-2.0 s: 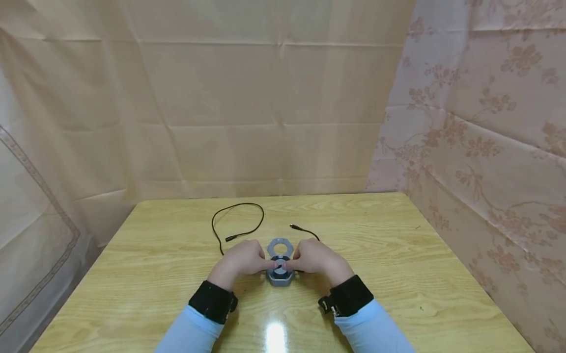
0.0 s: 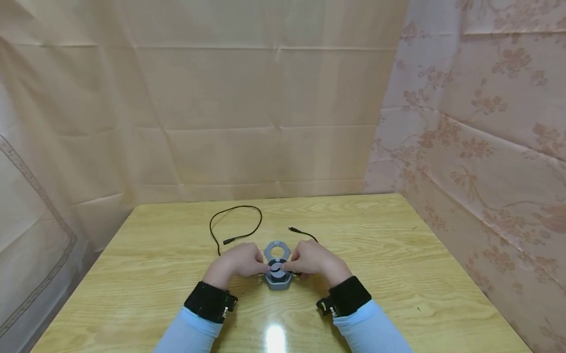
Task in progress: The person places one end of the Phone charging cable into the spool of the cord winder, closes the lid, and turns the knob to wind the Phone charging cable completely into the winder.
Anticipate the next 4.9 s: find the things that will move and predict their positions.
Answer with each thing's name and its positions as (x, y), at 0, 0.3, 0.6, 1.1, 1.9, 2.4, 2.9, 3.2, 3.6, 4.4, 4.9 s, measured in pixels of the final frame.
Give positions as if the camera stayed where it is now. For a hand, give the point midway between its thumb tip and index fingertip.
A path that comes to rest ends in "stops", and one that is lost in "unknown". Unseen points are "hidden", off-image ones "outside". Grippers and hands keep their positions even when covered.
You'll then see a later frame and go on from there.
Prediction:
left hand: (262, 272) (264, 273) (262, 273) (261, 271) (262, 273) (263, 270) (266, 250) (265, 232) (261, 219) (263, 223) (265, 234)
right hand: (289, 272) (288, 272) (288, 272) (295, 270) (291, 273) (292, 270) (290, 251) (287, 252) (287, 258) (287, 270) (287, 273)

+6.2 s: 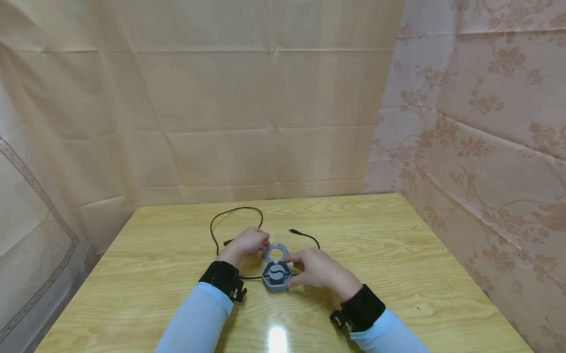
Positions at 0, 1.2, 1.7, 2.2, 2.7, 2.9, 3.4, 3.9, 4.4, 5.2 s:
left hand: (270, 238) (270, 246) (270, 239) (271, 235) (273, 234) (273, 235) (272, 243) (273, 247) (272, 256) (274, 276)

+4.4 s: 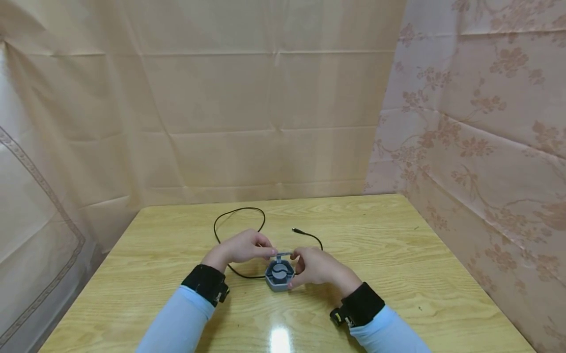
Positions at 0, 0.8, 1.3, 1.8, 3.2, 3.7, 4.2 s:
left hand: (275, 256) (277, 276) stops

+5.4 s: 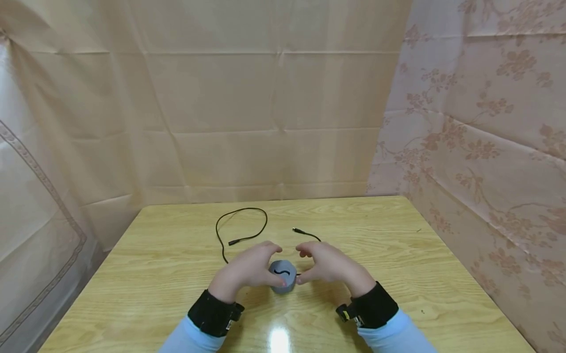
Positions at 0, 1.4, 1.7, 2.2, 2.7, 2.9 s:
gray hexagonal cord winder: (282, 276) (280, 271) (277, 264) (274, 251) (269, 241) (266, 236)
black phone charging cable: (223, 246) (220, 246) (220, 245) (221, 245) (219, 241) (218, 235)
left hand: (286, 266) (282, 272) (279, 264) (277, 249) (275, 241) (273, 236)
right hand: (297, 264) (299, 267) (298, 261) (295, 247) (295, 241) (295, 234)

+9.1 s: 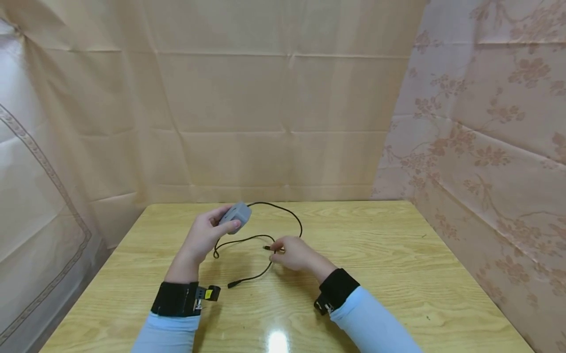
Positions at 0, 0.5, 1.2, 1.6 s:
right hand: (271, 253) (292, 240) (297, 225) (304, 227)

